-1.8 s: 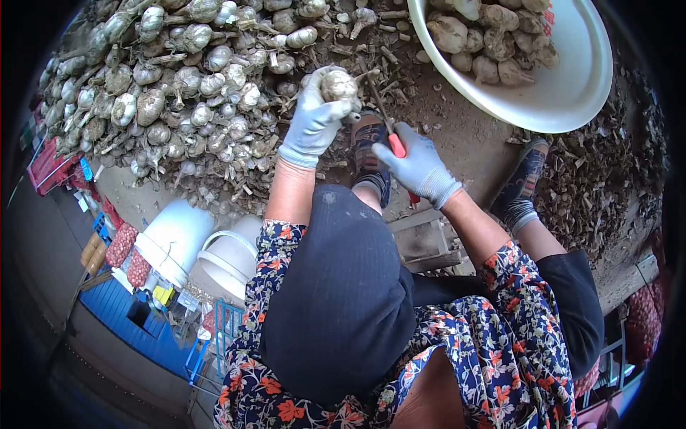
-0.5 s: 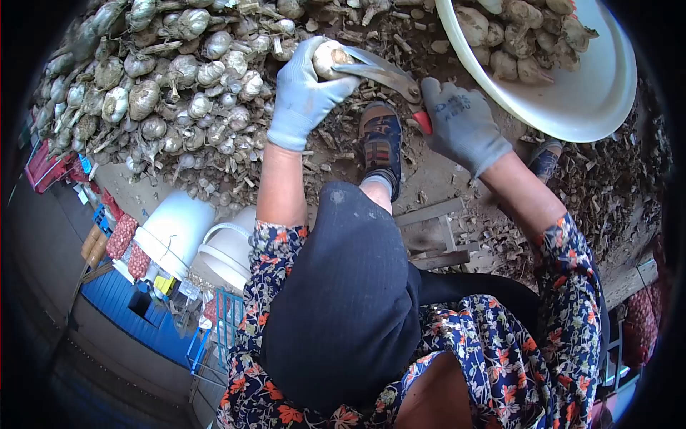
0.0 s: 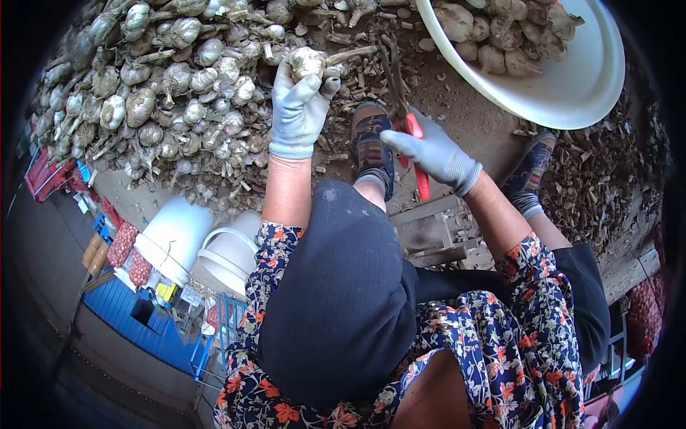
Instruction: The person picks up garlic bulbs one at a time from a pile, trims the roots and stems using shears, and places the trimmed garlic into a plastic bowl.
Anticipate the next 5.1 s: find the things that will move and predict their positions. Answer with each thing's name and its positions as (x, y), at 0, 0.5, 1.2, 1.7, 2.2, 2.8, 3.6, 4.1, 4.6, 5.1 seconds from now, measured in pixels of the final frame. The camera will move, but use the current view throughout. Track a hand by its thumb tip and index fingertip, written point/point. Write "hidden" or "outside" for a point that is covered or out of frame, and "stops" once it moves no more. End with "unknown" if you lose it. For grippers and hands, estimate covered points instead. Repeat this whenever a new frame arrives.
red-handled shears: (403, 112) (387, 109) (429, 84) (415, 97) (425, 110) (445, 120) (382, 118) (386, 111) (388, 117) (397, 131)
garlic bulb: (307, 64) (330, 58) hidden hidden hidden hidden hidden hidden hidden hidden
garlic bulb: (362, 5) (362, 5) (358, 20) (358, 63) hidden hidden hidden hidden hidden hidden
garlic bulb: hidden hidden hidden hidden hidden hidden (316, 88) (346, 95) (338, 80) (320, 78)
left hand: (313, 75)/(303, 51) (341, 65)/(333, 42) (372, 33)/(360, 10) (371, 76)/(361, 50) (347, 72)/(336, 64) unknown
right hand: (387, 135)/(398, 125) (372, 128)/(383, 139) (429, 103)/(443, 97) (418, 114)/(433, 116) (420, 127)/(435, 128) (436, 134)/(447, 126) (387, 142)/(404, 117) (389, 131)/(405, 120) (389, 140)/(406, 123) (381, 154)/(393, 141)

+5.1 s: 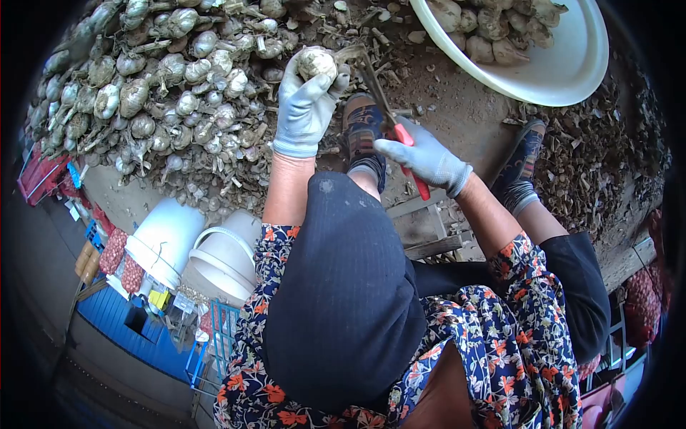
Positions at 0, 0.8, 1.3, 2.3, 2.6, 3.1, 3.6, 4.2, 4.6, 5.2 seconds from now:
red-handled shears: (392, 120) (413, 96) (398, 68) (389, 99) (409, 113) (404, 86) (401, 86) (407, 105) (410, 106) (420, 123)
garlic bulb: hidden outside (323, 31) (327, 57) outside hidden hidden hidden hidden hidden
garlic bulb: hidden hidden hidden hidden hidden (315, 37) (319, 53) (331, 73) (333, 98) (318, 67)
left hand: (326, 73)/(320, 51) (330, 1)/outside (339, 54)/(320, 17) (335, 63)/(336, 43) (348, 7)/outside (328, 45)/(323, 36) (338, 78)/(314, 35) (349, 95)/(336, 55) (344, 125)/(350, 76) (329, 85)/(322, 48)
right hand: (377, 142)/(388, 131) (398, 110)/(412, 113) (408, 94)/(423, 64) (377, 121)/(394, 116) (393, 127)/(402, 131) (396, 104)/(414, 101) (410, 111)/(422, 74) (412, 127)/(421, 105) (422, 122)/(426, 94) (409, 143)/(423, 128)

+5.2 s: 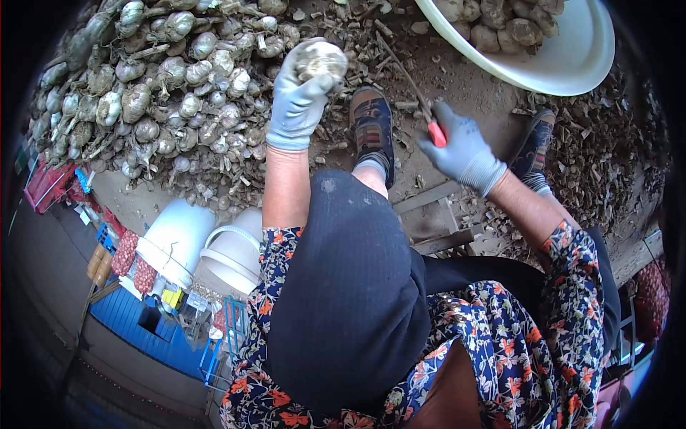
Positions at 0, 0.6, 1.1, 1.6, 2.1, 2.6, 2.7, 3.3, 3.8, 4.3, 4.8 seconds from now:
red-handled shears: (428, 116) (427, 105) (419, 103) (371, 57) (399, 100) (417, 94) (418, 93) (434, 118) (420, 100) (407, 91) (425, 111)
garlic bulb: (320, 62) (368, 30) (499, 13) hidden hidden hidden hidden hidden hidden hidden hidden
garlic bulb: (273, 5) (273, 5) (297, 13) (323, 23) (337, 56) (333, 62) (337, 62) (388, 49) hidden hidden hidden
garlic bulb: hidden hidden hidden hidden hidden hidden hidden hidden (328, 38) (348, 54) (326, 52)
left hand: (332, 81)/(323, 43) (370, 51)/outside (286, 9)/outside (345, 40)/(313, 15) (352, 77)/(333, 39) (355, 88)/(332, 39) (361, 88)/(336, 40) (405, 79)/(380, 32) (337, 48)/(316, 29) (358, 76)/(337, 37) (327, 54)/(337, 40)
right hand: (416, 136)/(431, 120) (405, 125)/(413, 131) (409, 123)/(419, 121) (372, 74)/(390, 69) (396, 125)/(417, 110) (425, 120)/(438, 85) (424, 117)/(438, 82) (434, 130)/(447, 126) (419, 117)/(434, 113) (405, 113)/(427, 93) (413, 122)/(427, 119)

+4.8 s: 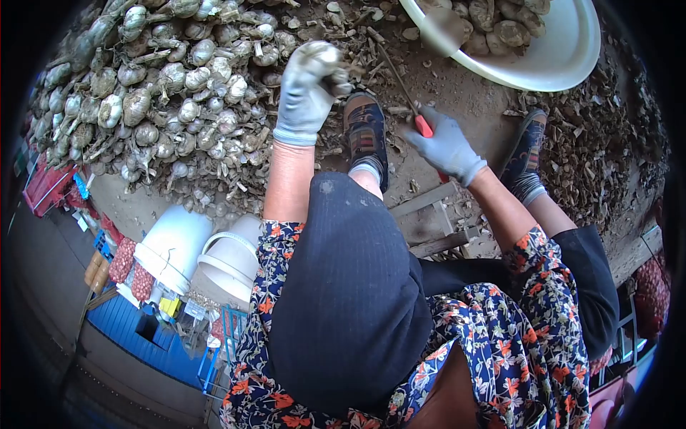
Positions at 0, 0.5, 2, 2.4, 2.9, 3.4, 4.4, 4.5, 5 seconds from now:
red-handled shears: (417, 115) (388, 107) (396, 86) (390, 100) (386, 108) (371, 103) (403, 113) (401, 123) (405, 120)
garlic bulb: (319, 58) (328, 73) hidden hidden hidden hidden hidden hidden hidden
garlic bulb: hidden hidden (322, 51) (327, 61) (331, 65) (315, 69) (311, 73) (306, 71) (377, 28)
left hand: (320, 60)/(330, 47) (319, 63)/(334, 57) (336, 71)/(298, 36) (344, 82)/(304, 45) (346, 77)/(311, 48) (334, 82)/(308, 58) (324, 80)/(311, 59) (305, 80)/(306, 61) (361, 42)/(352, 5)
right hand: (405, 126)/(419, 123) (371, 131)/(380, 134) (403, 112)/(416, 81) (383, 130)/(411, 100) (385, 140)/(406, 116) (375, 127)/(389, 113) (388, 129)/(401, 120) (383, 146)/(394, 129) (387, 135)/(400, 145)

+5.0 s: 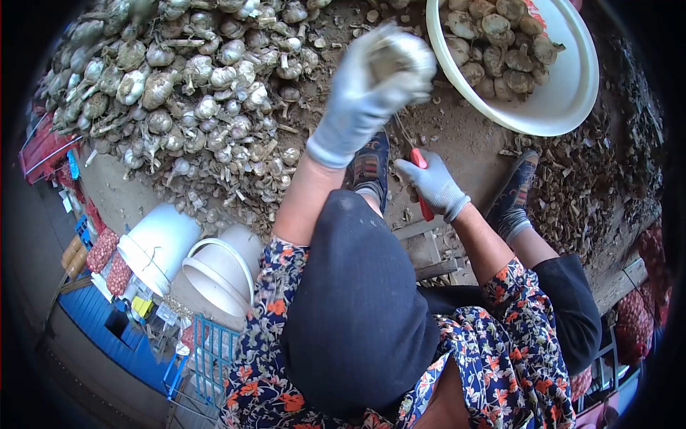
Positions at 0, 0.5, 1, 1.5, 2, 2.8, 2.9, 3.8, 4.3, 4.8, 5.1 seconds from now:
red-handled shears: (414, 151) (411, 150) (395, 124) (401, 118) (393, 150) (410, 150) (408, 148) (397, 142) (398, 144) (420, 149) (396, 160)
garlic bulb: (403, 62) (493, 90) stops
garlic bulb: hidden hidden (333, 89) (344, 107) (323, 95) hidden hidden hidden hidden hidden hidden
garlic bulb: hidden hidden hidden hidden hidden hidden (321, 83) (344, 106) (351, 108) (345, 110) (332, 96)
left hand: (403, 77)/(394, 40) (308, 65)/(286, 65) (350, 107)/(330, 71) (358, 121)/(350, 93) (328, 106)/(327, 84) (314, 58)/(319, 68) (320, 68)/(323, 76) (354, 126)/(349, 92) (363, 126)/(351, 90) (358, 123)/(351, 93) (337, 108)/(333, 81)
right hand: (396, 163)/(406, 173) (397, 166)/(406, 171) (396, 148)/(417, 126) (396, 146)/(415, 136) (379, 175)/(381, 172) (393, 165)/(401, 177) (392, 165)/(399, 174) (398, 162)/(414, 145) (397, 165)/(414, 148) (414, 162)/(424, 156) (386, 181)/(388, 173)

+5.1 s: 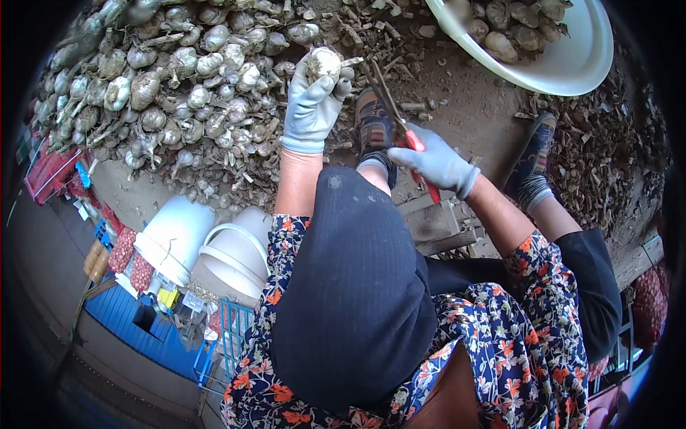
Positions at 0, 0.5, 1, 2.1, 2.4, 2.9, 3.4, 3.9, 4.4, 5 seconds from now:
red-handled shears: (402, 127) (424, 118) (409, 114) (411, 85) (406, 73) (425, 72) (406, 76) (401, 89) (398, 109) (436, 101)
garlic bulb: (323, 65) (486, 3) hidden hidden hidden hidden hidden hidden hidden hidden
garlic bulb: (303, 33) (303, 33) (314, 35) (305, 52) (316, 44) (295, 39) (313, 44) (330, 53) (339, 74) (348, 83)
left hand: (329, 77)/(323, 50) outside (327, 34)/(302, 31) (330, 67)/(306, 31) (344, 59)/(312, 26) (325, 49)/(291, 22) (339, 64)/(304, 25) (350, 70)/(315, 36) (356, 90)/(329, 59) (367, 105)/(345, 62)
right hand: (392, 150)/(395, 142) (403, 134)/(412, 146) (405, 127)/(409, 112) (408, 111)/(423, 91) (418, 97)/(435, 82) (414, 94)/(429, 85) (421, 102)/(436, 82) (407, 119)/(430, 100) (403, 135)/(421, 120) (429, 116)/(443, 110)

